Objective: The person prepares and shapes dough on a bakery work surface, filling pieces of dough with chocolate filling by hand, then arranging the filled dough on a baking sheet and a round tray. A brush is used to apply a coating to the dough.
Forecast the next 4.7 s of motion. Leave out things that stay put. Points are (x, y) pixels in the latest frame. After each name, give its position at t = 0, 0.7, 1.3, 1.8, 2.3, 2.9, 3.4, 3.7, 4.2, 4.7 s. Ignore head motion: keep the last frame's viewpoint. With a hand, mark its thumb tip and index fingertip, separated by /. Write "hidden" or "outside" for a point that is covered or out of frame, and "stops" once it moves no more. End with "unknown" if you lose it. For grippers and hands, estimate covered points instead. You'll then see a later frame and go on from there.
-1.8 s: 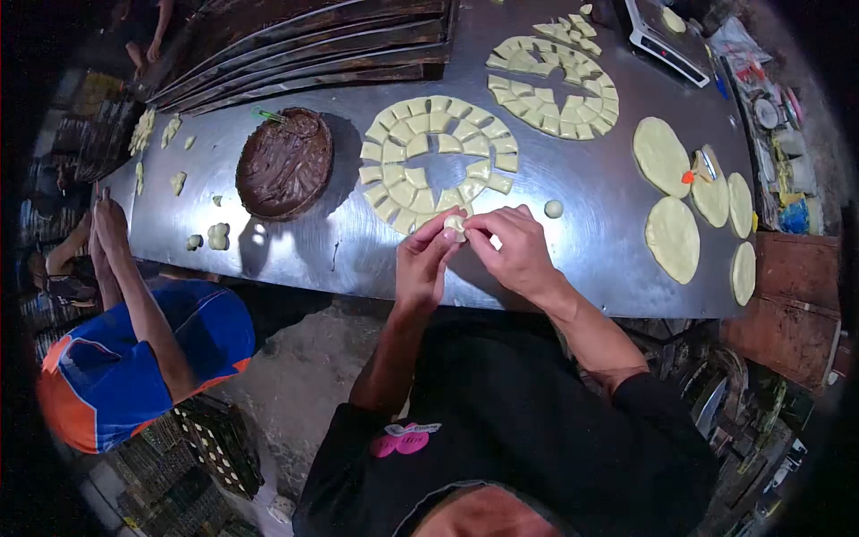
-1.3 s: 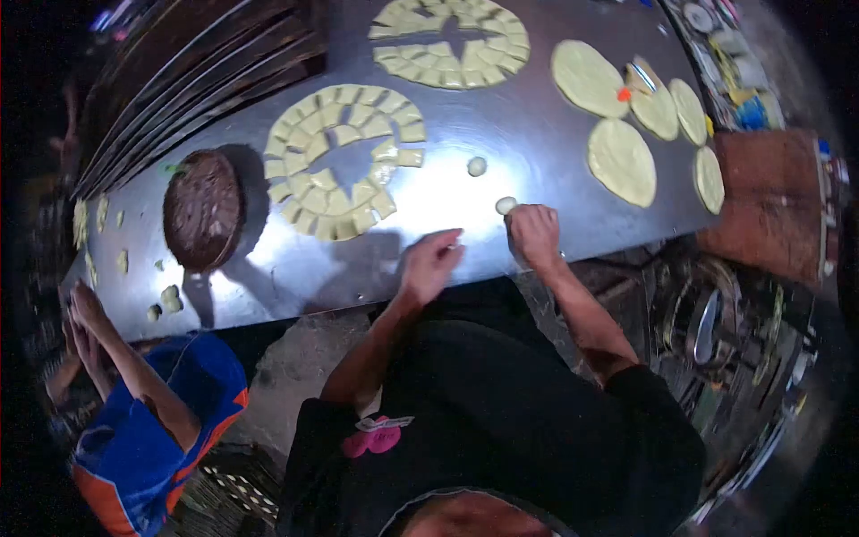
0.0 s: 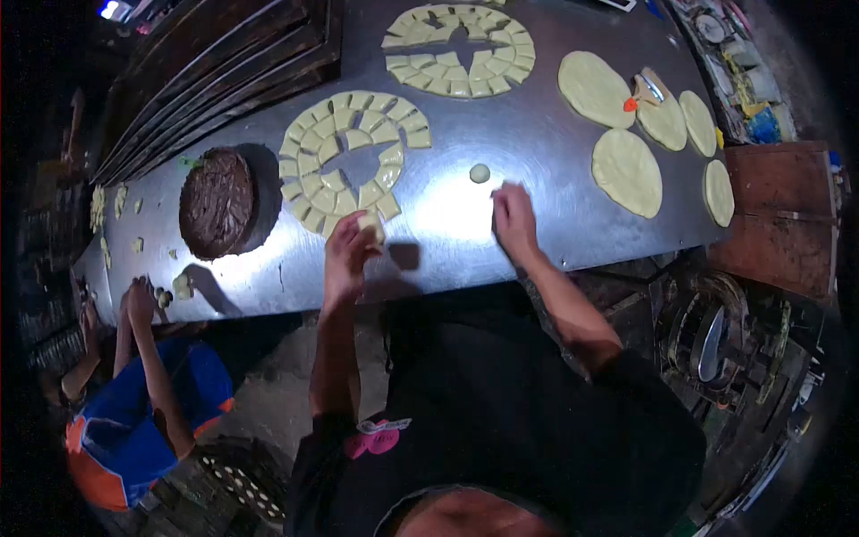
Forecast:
pale dough piece: (369, 227) (418, 217) (359, 218) (287, 219) (241, 221) (317, 230) (328, 244) (304, 252) (483, 208) hidden
left hand: (366, 230)/(368, 220) (407, 216)/(409, 207) (331, 231)/(336, 215) (275, 280)/(267, 264) (262, 291)/(264, 279) (303, 251)/(298, 241) (307, 254)/(313, 235) (288, 255)/(298, 237) (446, 229)/(445, 209) (396, 158)/(388, 152)
right hand: (503, 201)/(505, 195) (437, 196)/(433, 178) (350, 219)/(347, 203) (229, 215)/(208, 218) (232, 224)/(224, 229) (322, 241)/(302, 214) (323, 251)/(317, 240) (295, 255)/(290, 246) (484, 223)/(486, 221) (515, 227)/(514, 225)

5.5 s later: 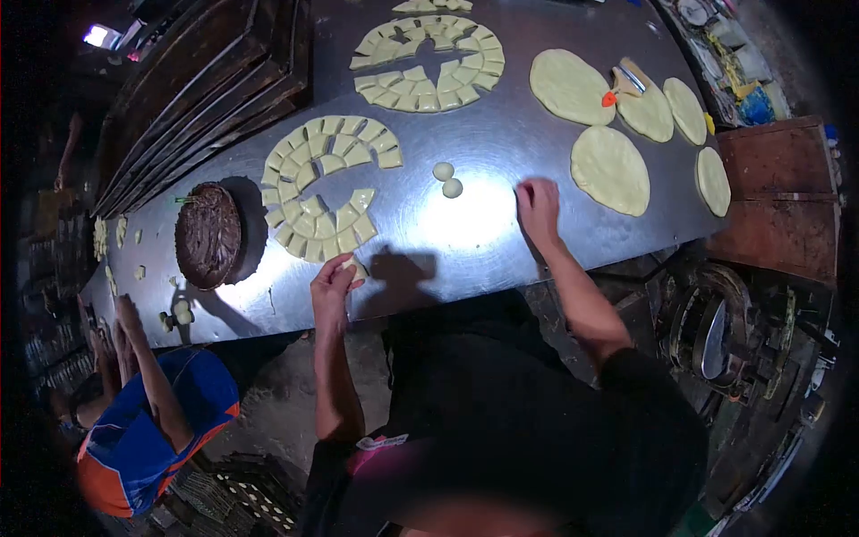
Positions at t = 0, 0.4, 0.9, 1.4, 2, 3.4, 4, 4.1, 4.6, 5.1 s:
pale dough piece: hidden (495, 197) (473, 185) stops
pale dough piece: (354, 268) (332, 259) (419, 228) (289, 250) (222, 255) (314, 253) (340, 251) (389, 246) (507, 221) (508, 207)
left hand: (353, 266)/(350, 254) (330, 256)/(329, 245) (411, 233)/(410, 220) (298, 269)/(297, 254) (251, 335)/(247, 325) (307, 267)/(311, 242) (346, 258)/(352, 238) (391, 252)/(397, 233) (425, 265)/(427, 254) (414, 280)/(410, 270)
right hand: (517, 196)/(519, 195) (491, 204)/(496, 183) (418, 235)/(413, 217) (282, 242)/(282, 221) (224, 250)/(217, 257) (318, 254)/(313, 240) (352, 259)/(348, 254) (397, 254)/(398, 252) (512, 229)/(511, 223) (526, 219)/(528, 218)

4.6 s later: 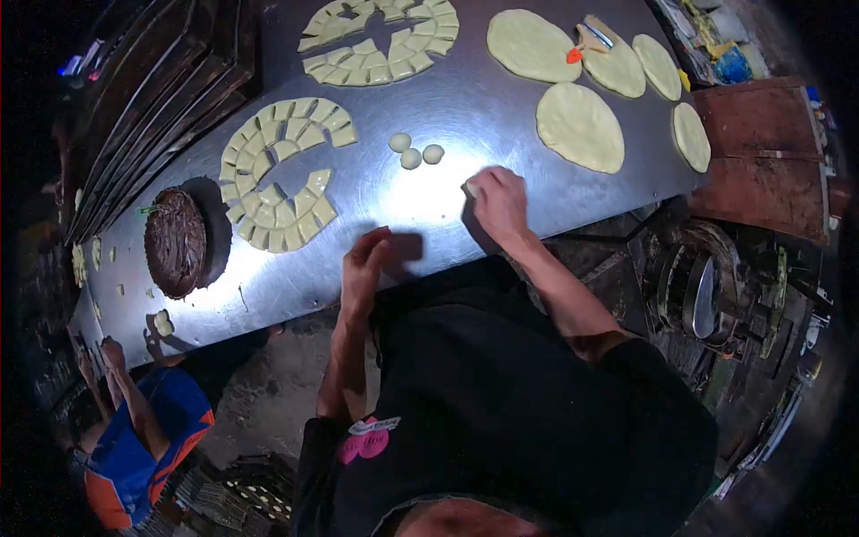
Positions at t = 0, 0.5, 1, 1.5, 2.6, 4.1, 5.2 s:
small dough ball: (400, 141) (400, 141) (400, 141) (400, 141) (400, 141) (384, 188) (423, 207)
small filled dough ball: (411, 158) (411, 158) (411, 158) (411, 158) (401, 211) (405, 208) (422, 218)
pale dough piece: (434, 154) (434, 154) (434, 154) (436, 157) hidden (425, 204) (432, 217)
pale dough piece: (471, 188) (470, 174) (469, 160) (414, 133) (414, 133) hidden (425, 207)
left hand: (387, 243)/(389, 232) (377, 260)/(374, 250) (355, 255)/(355, 244) (399, 196)/(392, 173) (401, 219)/(387, 179) (389, 194)/(375, 150) (425, 220)/(412, 169)
right hand: (477, 196)/(475, 190) (492, 184)/(494, 184) (469, 165)/(471, 153) (435, 161)/(430, 139) (463, 208)/(459, 196) (450, 189)/(446, 185) (428, 223)/(422, 178)

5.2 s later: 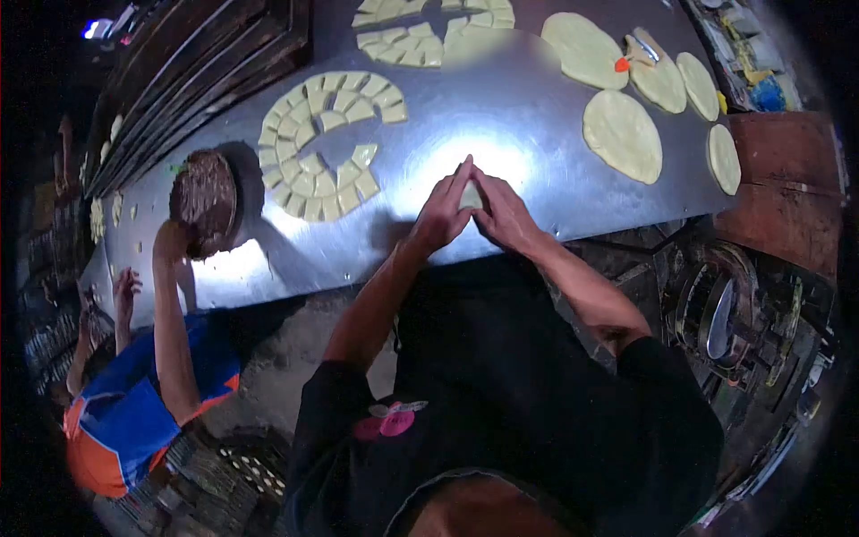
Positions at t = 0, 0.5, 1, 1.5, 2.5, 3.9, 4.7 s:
small dough ball: (468, 192) (459, 187) (464, 197) (188, 8) hidden (208, 17) (208, 17)
small filled dough ball: (467, 203) (460, 206) (464, 205) (186, 26) hidden (201, 30) (201, 30)
pale dough piece: (476, 203) (470, 207) (345, 103) (208, 16) hidden (221, 12) (221, 12)
pale dough piece: (475, 191) hidden hidden hidden hidden (226, 1) (226, 1)
pale dough piece: (364, 154) (364, 154) (364, 154) (364, 154) (361, 163) (216, 234) (249, 232)
left hand: (469, 205)/(465, 153) (343, 253)/(328, 233) (348, 260)/(338, 243) (267, 270)/(260, 254) (371, 205)/(353, 178) (255, 303)/(249, 292) (239, 253)/(240, 244)
right hand: (473, 208)/(473, 162) (452, 210)/(443, 174) (470, 218)/(453, 207) (182, 27)/(188, 16) (365, 164)/(368, 150) (220, 231)/(211, 234) (244, 227)/(235, 223)

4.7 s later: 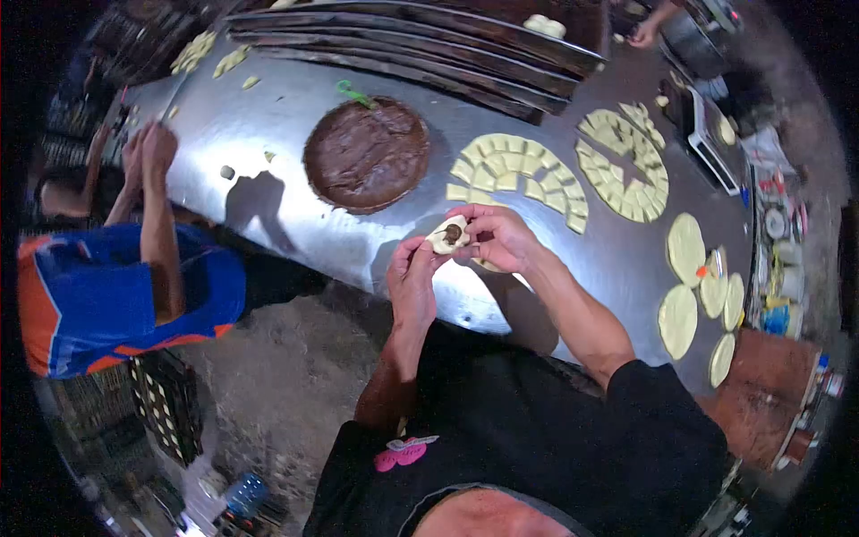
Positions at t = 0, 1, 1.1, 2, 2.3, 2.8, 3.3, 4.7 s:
pale dough piece: (450, 235) (461, 265) (469, 264) (589, 300) hidden hidden hidden hidden
pale dough piece: (523, 242) (523, 242) (523, 242) (523, 242) (525, 241) (528, 240) (483, 266) (465, 306)
left hand: (425, 245)/(428, 237) (454, 270)/(457, 250) (461, 265)/(465, 245) (550, 327)/(551, 311) (529, 252)/(536, 235) (538, 239)/(531, 224) (483, 259)/(480, 247) (467, 308)/(462, 297)
right hand: (464, 232)/(445, 216) (475, 269)/(471, 256) (480, 260)/(477, 249) (588, 317)/(591, 309) (588, 309)/(588, 307) (595, 299)/(596, 297) (582, 284)/(585, 278) (597, 305)/(598, 300)

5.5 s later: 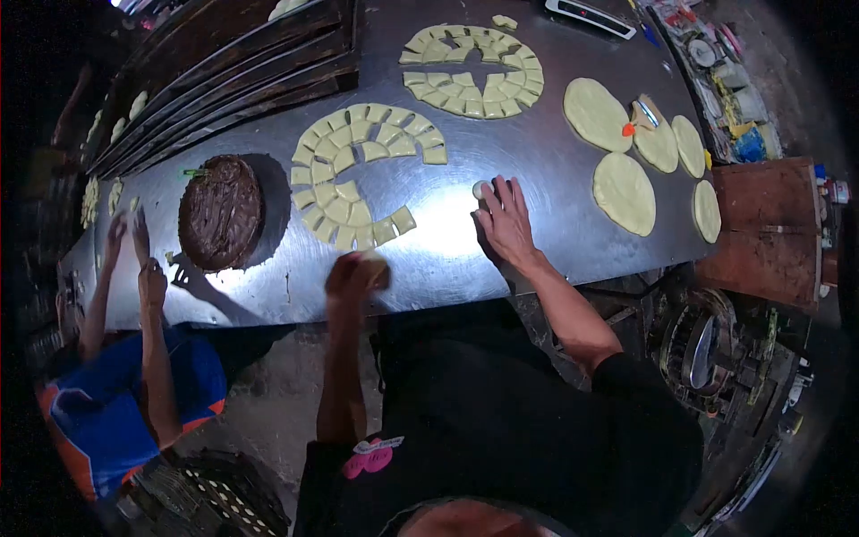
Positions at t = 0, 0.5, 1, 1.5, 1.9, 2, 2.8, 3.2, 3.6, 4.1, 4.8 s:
pale dough piece: (374, 271) (405, 250) (257, 218) (238, 237) (240, 264) (252, 265) (324, 246) (311, 241) (469, 244) hidden hidden
pale dough square: (403, 220) (403, 220) (403, 220) (403, 220) (403, 220) (403, 220) (403, 220) (403, 220) (403, 220) (403, 220) (366, 262)
left hand: (364, 264)/(364, 253) (386, 247)/(390, 236) (301, 284)/(285, 266) (255, 324)/(250, 313) (239, 281)/(242, 268) (242, 279)/(245, 270) (318, 258)/(316, 236) (308, 244)/(319, 224) (458, 254)/(459, 235) (404, 225)/(397, 213) (370, 261)/(362, 247)
right hand: (479, 213)/(486, 185) (414, 245)/(409, 234) (264, 222)/(247, 204) (239, 230)/(228, 235) (239, 262)/(226, 266) (253, 257)/(239, 259) (332, 244)/(326, 236) (317, 238)/(310, 228) (481, 245)/(484, 240) (515, 238)/(512, 237) (522, 231)/(521, 230)

